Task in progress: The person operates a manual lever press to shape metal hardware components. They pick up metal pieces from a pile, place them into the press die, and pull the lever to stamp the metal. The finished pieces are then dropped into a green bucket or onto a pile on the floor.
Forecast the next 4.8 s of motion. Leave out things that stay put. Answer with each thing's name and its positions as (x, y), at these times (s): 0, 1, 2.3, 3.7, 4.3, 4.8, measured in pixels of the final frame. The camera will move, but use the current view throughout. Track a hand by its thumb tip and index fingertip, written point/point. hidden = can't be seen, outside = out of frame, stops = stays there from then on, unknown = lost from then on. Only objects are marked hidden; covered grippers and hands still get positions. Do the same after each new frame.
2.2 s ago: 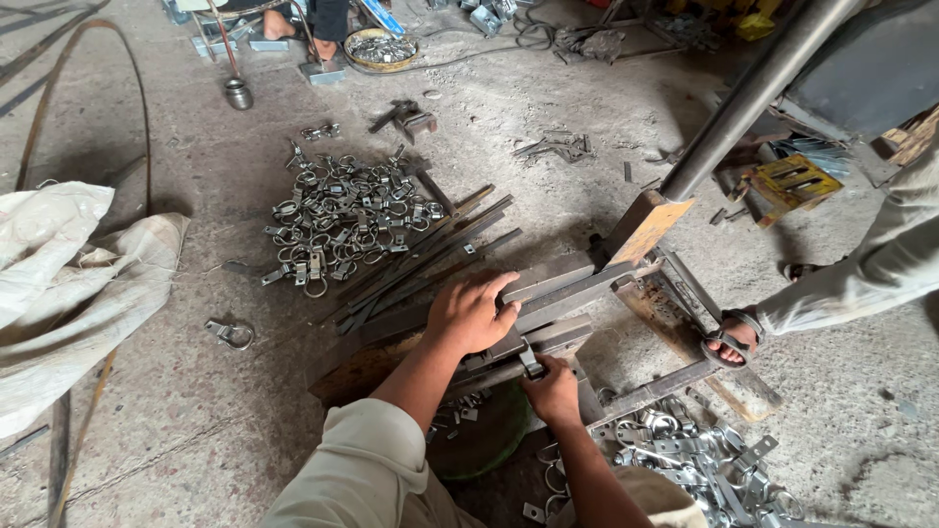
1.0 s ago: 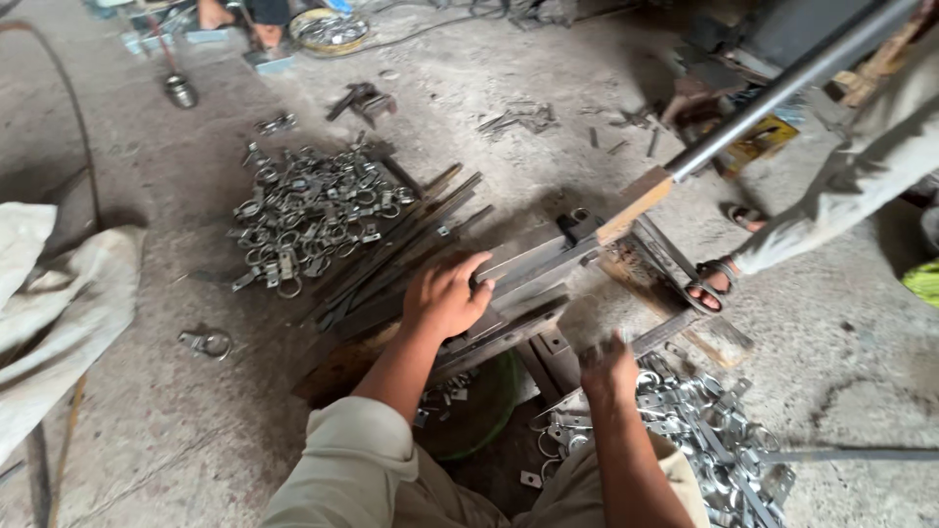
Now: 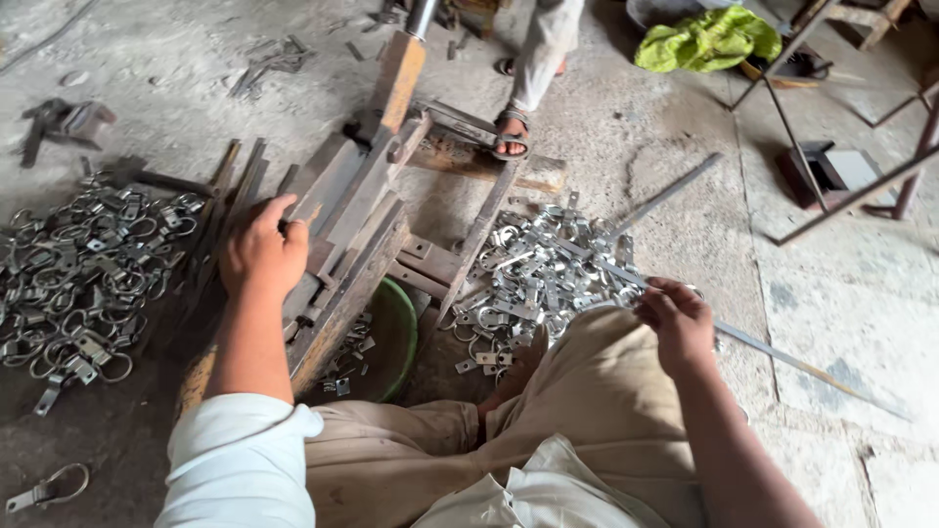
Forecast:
left hand: (298, 223)/(290, 195) (285, 233)/(287, 206) (470, 323)/(483, 319) (462, 326)/(475, 320) (464, 326)/(479, 319) (468, 325)/(486, 322)
right hand: (653, 290)/(650, 284) (548, 310)/(555, 292) (504, 325)/(492, 291) (532, 321)/(522, 314) (526, 334)/(530, 322) (500, 314)/(492, 296)

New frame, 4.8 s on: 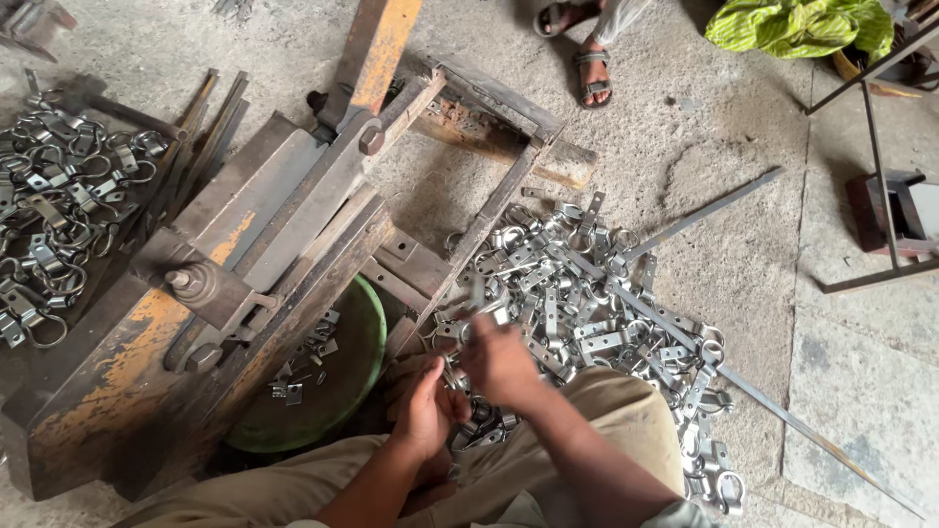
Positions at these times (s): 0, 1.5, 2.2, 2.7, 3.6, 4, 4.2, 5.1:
bunch of metal ring clamps: (450, 377) (436, 359) (436, 366) (430, 380) (465, 359) (475, 371) (489, 385) (463, 395)
left hand: (432, 362)/(457, 355) (402, 355)/(433, 341) (404, 360)/(432, 347) (408, 360)/(437, 366) (479, 385)/(487, 384) (488, 395)/(497, 397) (483, 410)/(495, 414) (478, 426)/(495, 428)
right hand: (473, 351)/(468, 327) (480, 329)/(479, 310) (470, 368)/(464, 330) (429, 384)/(400, 340) (476, 324)/(462, 299) (462, 339)/(460, 337) (471, 357)/(455, 347) (510, 312)/(526, 284)

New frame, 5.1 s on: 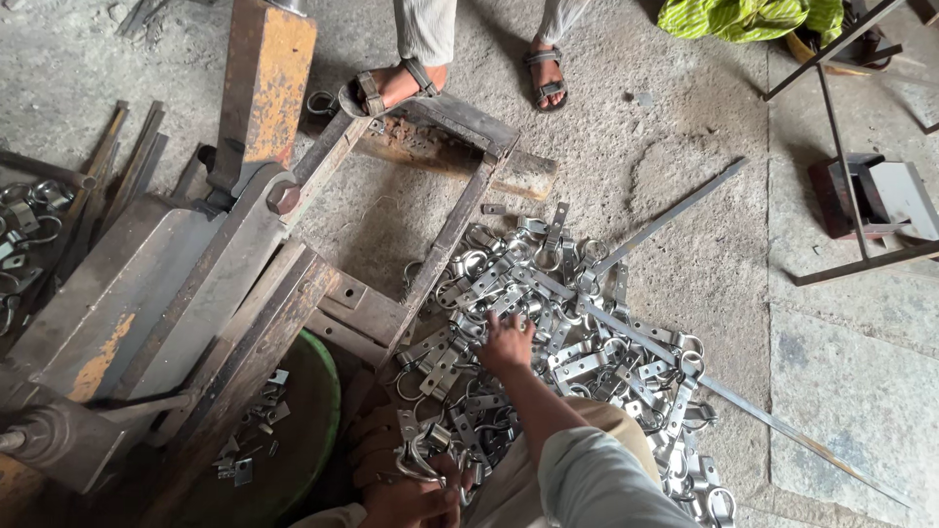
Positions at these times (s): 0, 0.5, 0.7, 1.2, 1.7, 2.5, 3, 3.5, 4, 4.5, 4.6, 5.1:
bunch of metal ring clamps: (427, 452) (412, 441) (414, 443) (405, 439) (412, 438) (407, 439) (395, 430) (398, 435) (404, 434) (337, 420) (301, 435) (278, 518)
metal ring clamp: hidden hidden hidden hidden hidden hidden hidden hidden hidden (435, 359) (404, 383) (332, 482)
left hand: (445, 488)/(465, 484) (439, 473)/(438, 467) (442, 473)/(441, 471) (436, 467)/(435, 464) (435, 461)/(443, 457) (429, 470)/(437, 456) (429, 459)/(429, 459) (430, 459)/(424, 462) (428, 454)/(435, 451) (334, 441)/(365, 399) (308, 457)/(342, 413) (207, 506)/(251, 461)
right hand: (475, 345)/(490, 312) (519, 302)/(529, 280) (484, 346)/(488, 330) (471, 332)/(477, 313) (525, 261)/(515, 231) (515, 304)/(510, 268) (501, 299)/(500, 267) (513, 263)/(513, 257) (507, 301)/(507, 263) (431, 372)/(434, 331) (406, 407)/(401, 370) (332, 483)/(322, 430)

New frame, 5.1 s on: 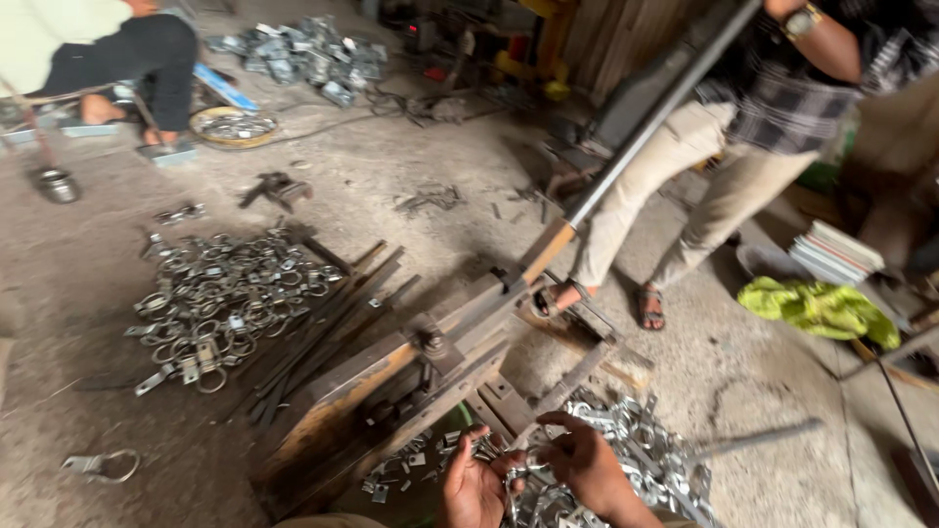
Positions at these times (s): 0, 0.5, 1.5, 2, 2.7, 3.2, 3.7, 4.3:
bunch of metal ring clamps: (491, 466) (415, 415) (405, 421) stops
metal ring clamp: (537, 452) (629, 332) (478, 391) (468, 405) (466, 408) (486, 389) (467, 392) (459, 400)
left hand: (460, 436)/(485, 425) (436, 371)/(444, 384) (428, 373)/(424, 400) (431, 376)/(429, 402) stops
right hand: (541, 449)/(538, 418) (602, 333)/(611, 327) (472, 419)/(484, 387) (467, 433)/(473, 394) (462, 436)/(469, 394) (473, 422)/(495, 394) (455, 415)/(473, 385) (448, 419)/(462, 389)

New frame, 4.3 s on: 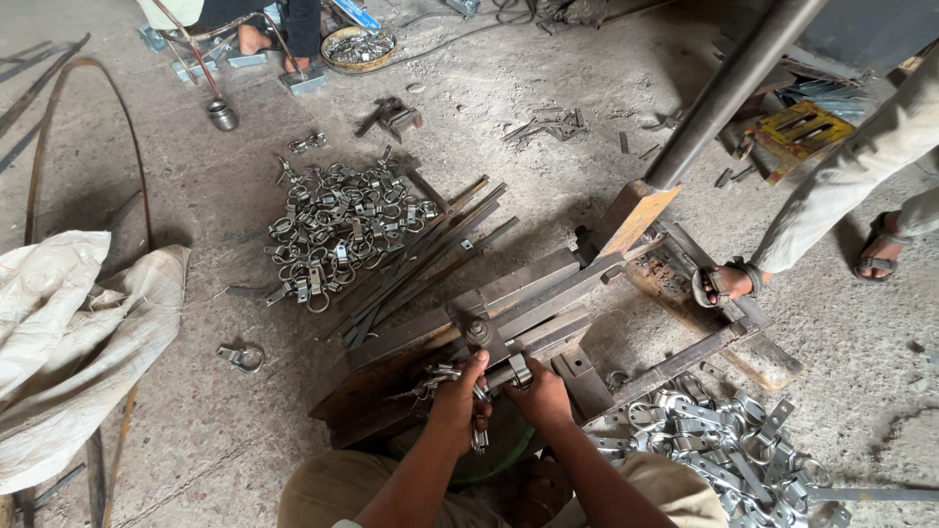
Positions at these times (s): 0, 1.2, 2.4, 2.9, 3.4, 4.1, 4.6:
bunch of metal ring clamps: (450, 390) (479, 396) (462, 388) stops
metal ring clamp: hidden hidden (560, 363) (529, 383) (529, 383) (570, 354) (525, 369)
right hand: (502, 390)/(524, 360) (519, 345)/(509, 351) (551, 391)/(568, 353) (525, 409)/(534, 365) (521, 411)/(534, 368) (555, 381)/(582, 357) (513, 383)/(530, 354)

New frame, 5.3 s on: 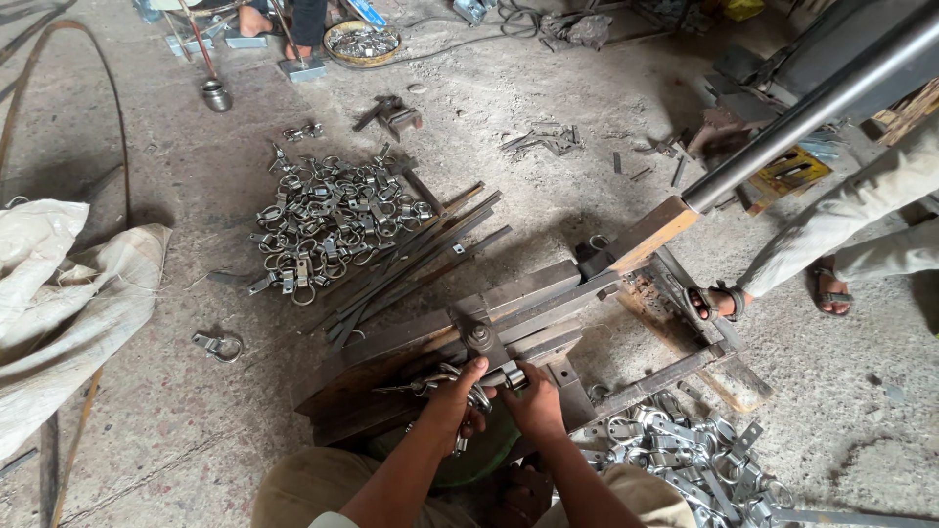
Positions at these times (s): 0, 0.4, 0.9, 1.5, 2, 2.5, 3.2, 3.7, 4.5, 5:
bunch of metal ring clamps: (448, 389) (450, 389) (465, 401) (456, 401) stops
metal ring clamp: (514, 375) (580, 427) hidden hidden hidden hidden hidden hidden hidden hidden
metal ring clamp: hidden hidden hidden (564, 376) (521, 380) (516, 387) (561, 372) (532, 368) (516, 378) (514, 383)
right hand: (504, 389)/(517, 361) (568, 432)/(576, 416) (510, 384)/(491, 410) (538, 402)/(584, 353) (516, 413)/(528, 374) (509, 413)/(521, 374) (551, 398)/(571, 379) (522, 385)/(537, 365) (506, 391)/(522, 361) (507, 408)/(524, 373)

